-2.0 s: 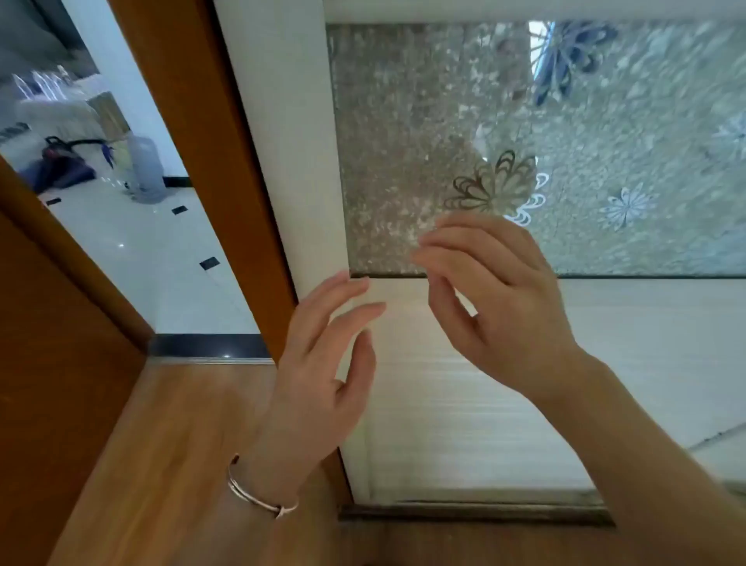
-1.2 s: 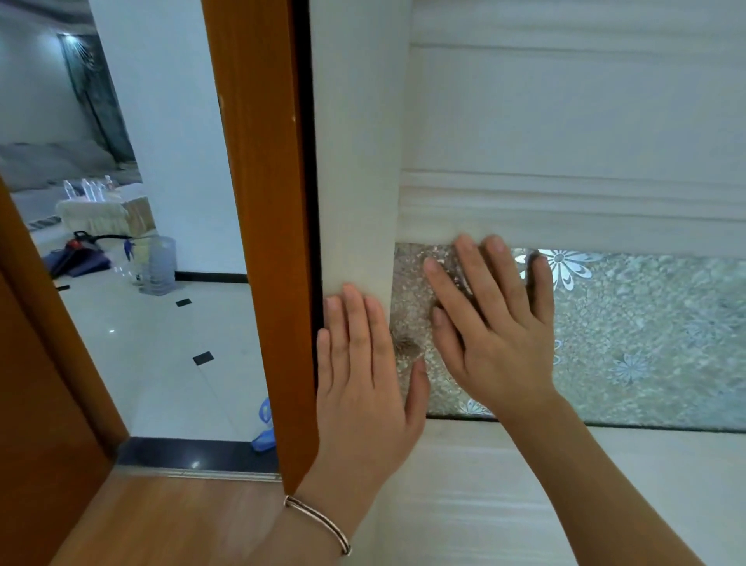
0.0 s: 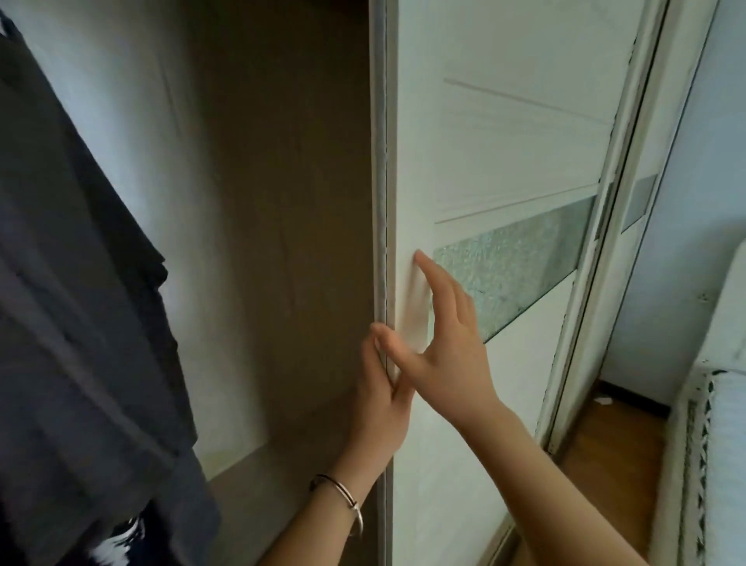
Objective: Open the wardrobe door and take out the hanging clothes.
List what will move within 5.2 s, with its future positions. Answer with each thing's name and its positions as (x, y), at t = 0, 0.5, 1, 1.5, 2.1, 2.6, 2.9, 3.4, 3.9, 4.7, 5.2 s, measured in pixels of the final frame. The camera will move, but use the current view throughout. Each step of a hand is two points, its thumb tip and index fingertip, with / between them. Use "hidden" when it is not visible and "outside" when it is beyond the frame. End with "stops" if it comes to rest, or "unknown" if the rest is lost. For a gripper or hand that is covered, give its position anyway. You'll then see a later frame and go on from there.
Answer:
white sliding wardrobe door: (507, 268) (553, 241) (571, 232) (576, 231) hidden hidden hidden hidden hidden hidden hidden
gray T-shirt on blue hanger: (76, 338) (76, 338) (76, 338) (76, 338) (76, 338) (76, 338) (34, 201) (168, 177) (170, 162) outside hidden
navy shorts on purple hanger: hidden hidden hidden hidden hidden hidden outside (40, 187) (65, 177) hidden hidden
left hand: (429, 355)/(393, 330) (506, 318)/(475, 273) (539, 304)/(515, 286) (517, 316)/(512, 302) (203, 215)/(214, 201) outside outside outside outside unknown
right hand: (371, 326)/(411, 251) (473, 278)/(503, 224) (510, 258)/(536, 223) (516, 259)/(538, 232) (251, 226)/(242, 241) outside outside outside outside unknown

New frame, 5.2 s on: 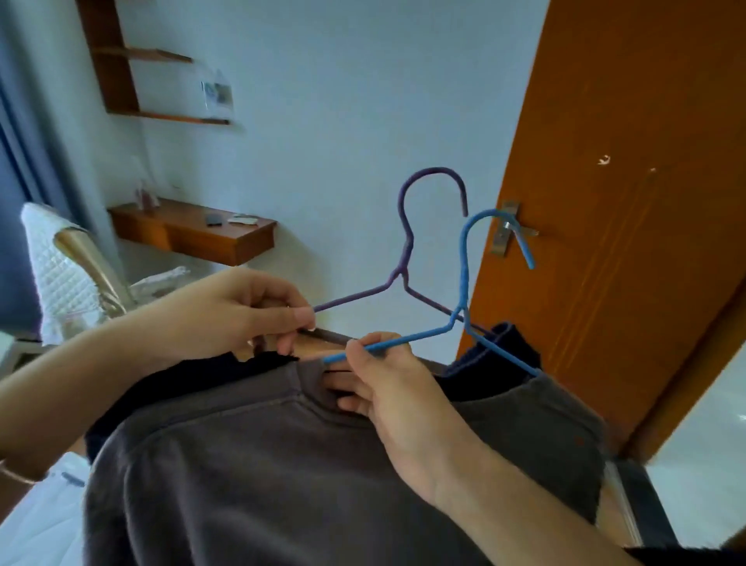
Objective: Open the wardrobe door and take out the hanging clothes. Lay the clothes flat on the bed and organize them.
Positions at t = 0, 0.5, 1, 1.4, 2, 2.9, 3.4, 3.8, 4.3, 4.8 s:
gray T-shirt on blue hanger: (315, 496) (361, 405) (373, 338) (343, 311) (227, 290) (84, 284) (20, 281) outside outside outside
navy shorts on purple hanger: (198, 379) (276, 348) (315, 305) (313, 284) (190, 265) (70, 239) (1, 241) outside outside outside
left hand: (325, 327)/(325, 334) (291, 251)/(296, 260) (313, 252)/(319, 255) (300, 234)/(308, 241) (212, 218)/(200, 226) (54, 208)/(52, 209) outside outside outside outside
right hand: (347, 342)/(347, 347) (363, 278)/(358, 289) (375, 251)/(368, 253) (319, 233)/(320, 234) (201, 212)/(200, 212) (38, 199)/(13, 188) outside outside outside outside

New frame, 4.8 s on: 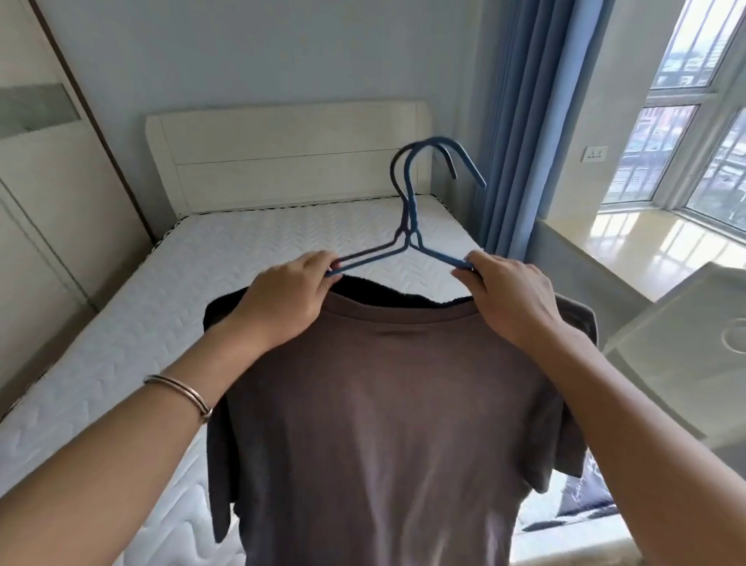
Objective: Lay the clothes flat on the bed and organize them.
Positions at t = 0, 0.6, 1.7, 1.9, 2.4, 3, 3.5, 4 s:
gray T-shirt on blue hanger: (390, 455) (400, 329) (402, 328) (401, 337) (396, 354) (397, 365) (402, 396) (402, 407)
navy shorts on purple hanger: (379, 294) (376, 226) (384, 279) (385, 287) (392, 301) stops
left hand: (340, 272)/(334, 258) (344, 206)/(346, 197) (368, 269)/(365, 267) (370, 277)/(368, 275) (379, 313)/(373, 305) (354, 348)/(341, 343) (359, 425)/(318, 449) (304, 494)/(301, 503)
right hand: (454, 258)/(465, 265) (425, 194)/(432, 202) (415, 265)/(415, 269) (414, 276)/(414, 279) (406, 317)/(408, 307) (430, 346)/(432, 336) (465, 449)/(481, 437) (510, 495)/(514, 495)

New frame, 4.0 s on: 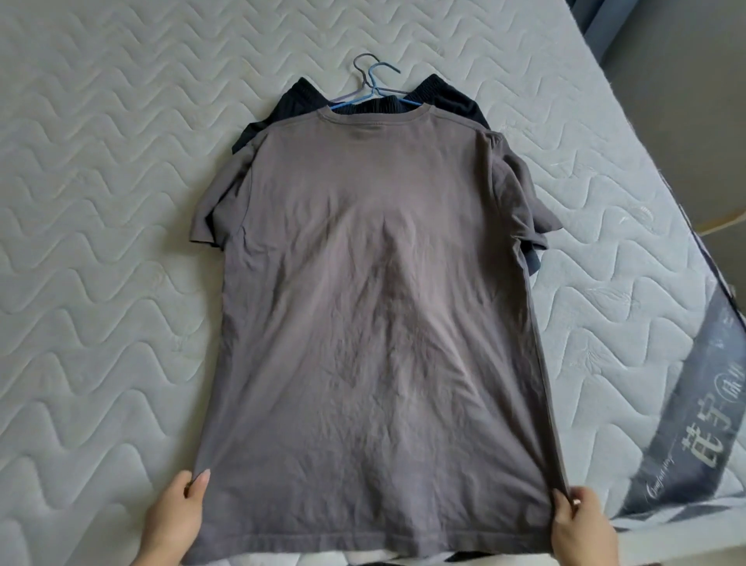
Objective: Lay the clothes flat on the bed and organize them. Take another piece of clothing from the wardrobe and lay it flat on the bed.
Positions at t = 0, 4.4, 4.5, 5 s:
left hand: (205, 474)/(193, 504) outside outside unknown
right hand: (550, 494)/(560, 502) outside outside unknown

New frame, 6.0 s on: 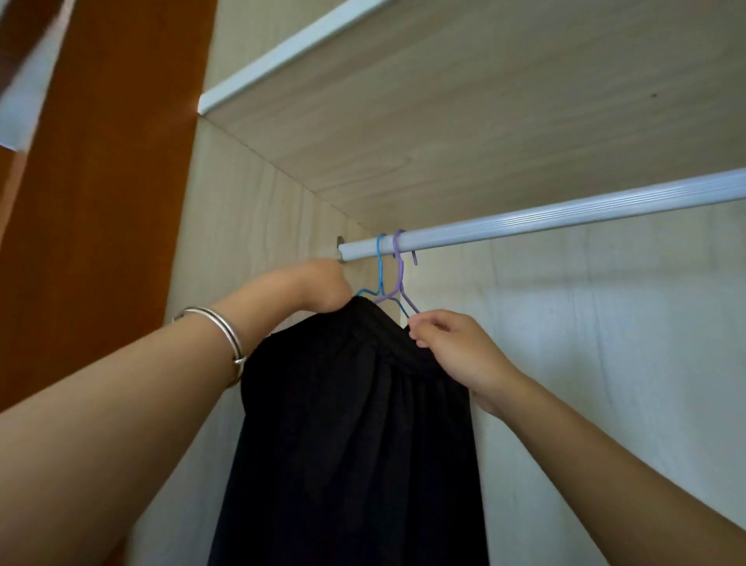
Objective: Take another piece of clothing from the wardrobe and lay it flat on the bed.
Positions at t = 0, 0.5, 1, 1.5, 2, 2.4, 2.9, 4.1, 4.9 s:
black trousers on purple hanger: (373, 455) (390, 423) (389, 489) outside hidden hidden hidden hidden hidden
black T-shirt on blue hanger: (239, 490) (280, 419) (249, 482) hidden hidden hidden hidden hidden hidden
left hand: (338, 287)/(332, 301) (368, 288)/(371, 299) (346, 291)/(345, 305) unknown
right hand: (412, 325)/(403, 333) (380, 295)/(379, 290) (385, 319)/(387, 320) unknown

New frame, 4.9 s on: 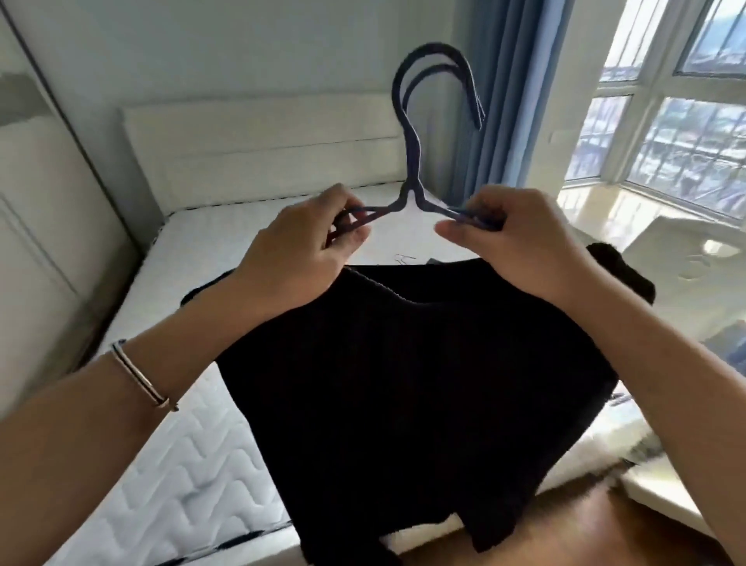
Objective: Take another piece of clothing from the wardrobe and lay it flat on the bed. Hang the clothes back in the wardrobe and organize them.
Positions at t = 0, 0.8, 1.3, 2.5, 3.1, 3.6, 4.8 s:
black trousers on purple hanger: (408, 397) (267, 300) (261, 298) (280, 320) (289, 348) (289, 359) (265, 373)
black T-shirt on blue hanger: (425, 282) (264, 174) (264, 250) (284, 288) (188, 372) stops
left hand: (373, 222)/(365, 213) (165, 112)/(166, 118) (208, 200)/(209, 207) (245, 266)/(244, 271) (257, 316)/(248, 309) (257, 322)/(247, 315) (139, 532)/(145, 527)
right hand: (433, 222)/(464, 237) (241, 109)/(248, 107) (279, 206)/(291, 214) (286, 263)/(294, 266) (295, 306)/(294, 296) (291, 318)/(290, 306) (219, 520)/(228, 518)

